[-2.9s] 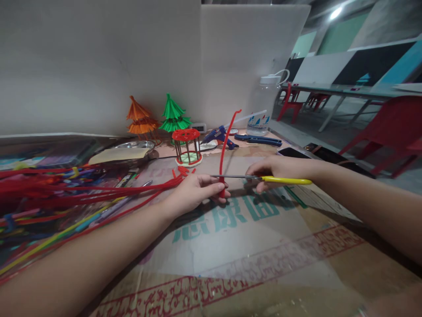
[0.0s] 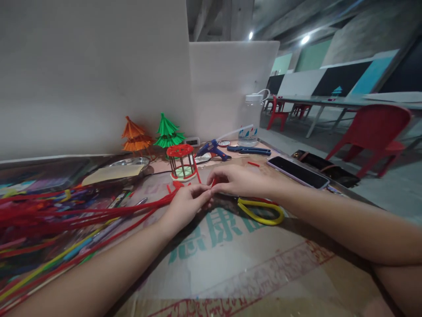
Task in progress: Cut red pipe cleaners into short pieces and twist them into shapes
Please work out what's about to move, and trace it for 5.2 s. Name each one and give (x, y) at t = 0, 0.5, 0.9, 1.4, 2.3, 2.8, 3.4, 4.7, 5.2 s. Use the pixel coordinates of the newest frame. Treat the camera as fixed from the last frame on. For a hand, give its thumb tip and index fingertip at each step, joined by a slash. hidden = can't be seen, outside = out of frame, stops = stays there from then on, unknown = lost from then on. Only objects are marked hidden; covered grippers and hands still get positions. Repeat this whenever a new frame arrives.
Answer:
long red pipe cleaner: (198, 175) (198, 175) (198, 175) (198, 175) (198, 175) (197, 173) (201, 176) (210, 144) (200, 144)
short red pipe cleaner piece: (253, 164) (251, 164) (250, 163) (207, 186) (213, 195) (213, 196) (214, 196) (205, 186) (210, 190)
short red pipe cleaner piece: (211, 187) (232, 163) (244, 163) stops
left hand: (218, 192)/(216, 196) (217, 192)/(216, 199) (217, 192)/(216, 200) (213, 187)/(213, 190) (222, 200)/(221, 209) (223, 199)/(221, 208) (224, 199)/(220, 208) (217, 188)/(215, 194) (217, 192)/(216, 200)
right hand: (211, 189)/(210, 190) (236, 157)/(238, 160) (256, 165)/(256, 166) (214, 188)/(215, 189) (204, 176)/(209, 179) (202, 179)/(205, 179) (205, 166)/(207, 175) (217, 173)/(222, 180) (211, 181)/(213, 184)

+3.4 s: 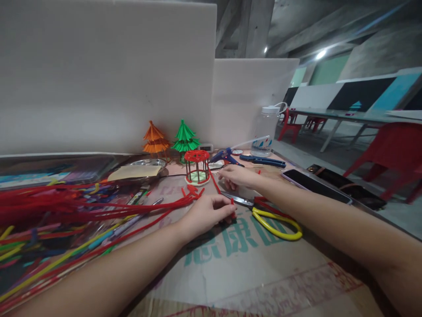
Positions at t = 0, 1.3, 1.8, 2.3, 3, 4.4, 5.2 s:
long red pipe cleaner: (215, 182) (230, 153) (221, 151) (238, 159) (221, 160) (225, 146) (223, 146)
short red pipe cleaner piece: (233, 203) (225, 193) (229, 197) (229, 200) (225, 192) (227, 199) (227, 198)
left hand: (241, 208)/(235, 217) (233, 196)/(230, 201) (233, 200)/(231, 208) (234, 202)/(233, 208) (234, 197)/(232, 202) (233, 201)/(230, 206) (232, 201)/(232, 207)
right hand: (219, 173)/(220, 182) (234, 181)/(239, 188) (228, 188)/(229, 191) (227, 187)/(233, 188) (226, 187)/(227, 185) (224, 194)/(230, 193) (225, 192)/(228, 191)

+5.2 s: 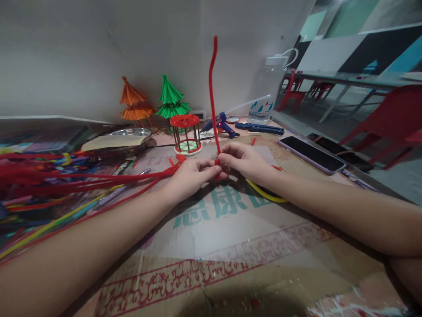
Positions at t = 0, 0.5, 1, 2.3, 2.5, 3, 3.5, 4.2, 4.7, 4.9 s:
long red pipe cleaner: (212, 101) (229, 122) (201, 109) (199, 114) (199, 111) (206, 112) (207, 113) (227, 113) (238, 119) (239, 123)
left hand: (223, 168)/(223, 174) (225, 171)/(226, 176) (224, 162)/(220, 169) (221, 161)/(216, 168) (222, 162)/(218, 169) (222, 160)/(219, 167) (224, 163)/(222, 168) (227, 174)/(226, 181) stops
right hand: (216, 158)/(219, 158) (219, 154)/(225, 155) (213, 163)/(214, 152) (214, 177)/(207, 139) (213, 177)/(205, 140) (220, 177)/(212, 140) (252, 163)/(247, 162) (228, 162)/(225, 165) (229, 157)/(227, 161) (231, 149)/(227, 153)

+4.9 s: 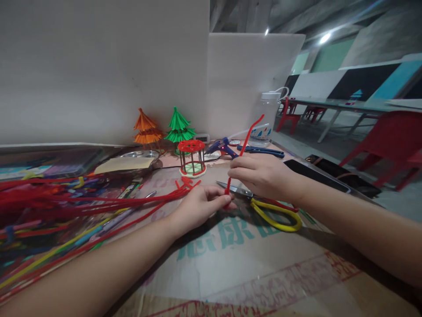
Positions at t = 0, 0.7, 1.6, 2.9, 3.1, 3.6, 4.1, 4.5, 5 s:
scissors with yellow and red handles: (255, 201) (255, 201) (263, 182) (259, 190) stops
long red pipe cleaner: (242, 151) (229, 140) (225, 141) (243, 146) (240, 147) (241, 146) stops
short red pipe cleaner piece: (227, 193) (216, 180) (216, 180) (221, 186) stops
left hand: (234, 197)/(233, 204) (226, 182)/(223, 186) (224, 183)/(224, 187) (227, 191)/(230, 193) stops
right hand: (236, 175)/(231, 178) (264, 202)/(252, 191) (260, 193)/(254, 185) (254, 204)/(249, 196) (255, 204)/(248, 195) (255, 203)/(247, 194) (255, 205)/(249, 196) stops

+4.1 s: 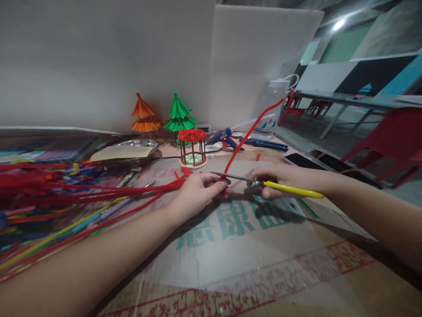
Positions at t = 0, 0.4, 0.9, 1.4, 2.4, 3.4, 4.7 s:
scissors with yellow and red handles: (264, 183) (263, 183) (264, 183) (263, 183) (241, 203) stops
long red pipe cleaner: (248, 135) (246, 135) (248, 134) (245, 138) (225, 160) (225, 160) (243, 134)
short red pipe cleaner piece: (223, 178) (223, 178) (223, 178) (223, 178) (217, 171) stops
short red pipe cleaner piece: hidden hidden hidden hidden (219, 172) (265, 161) hidden
left hand: (229, 183)/(231, 186) (228, 183)/(231, 187) (229, 184)/(231, 186) (229, 183)/(231, 187) (224, 174)/(224, 179) (225, 176)/(227, 177) (227, 175)/(226, 181)
right hand: (258, 198)/(250, 189) (258, 198)/(250, 189) (261, 199)/(250, 189) (257, 200)/(249, 189) (247, 210)/(238, 197) (262, 154)/(267, 161) (234, 147)/(236, 147)

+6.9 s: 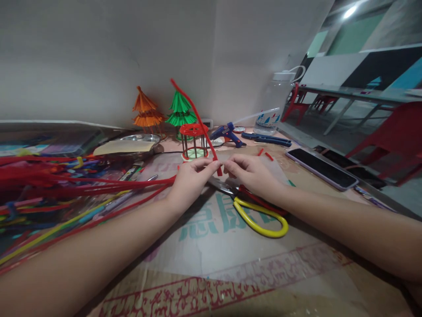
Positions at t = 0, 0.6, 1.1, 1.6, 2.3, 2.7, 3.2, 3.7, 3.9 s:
long red pipe cleaner: (200, 122) (204, 122) (198, 123) (202, 118) (205, 121) (202, 127) (205, 119) (202, 130) (201, 126)
right hand: (223, 163)/(228, 175) (219, 177)/(224, 185) (220, 165)/(225, 184) (217, 171)/(225, 187) (214, 176)/(222, 185) (215, 176)/(220, 184) (217, 176)/(224, 185) (220, 167)/(223, 186) (220, 168)/(223, 186)

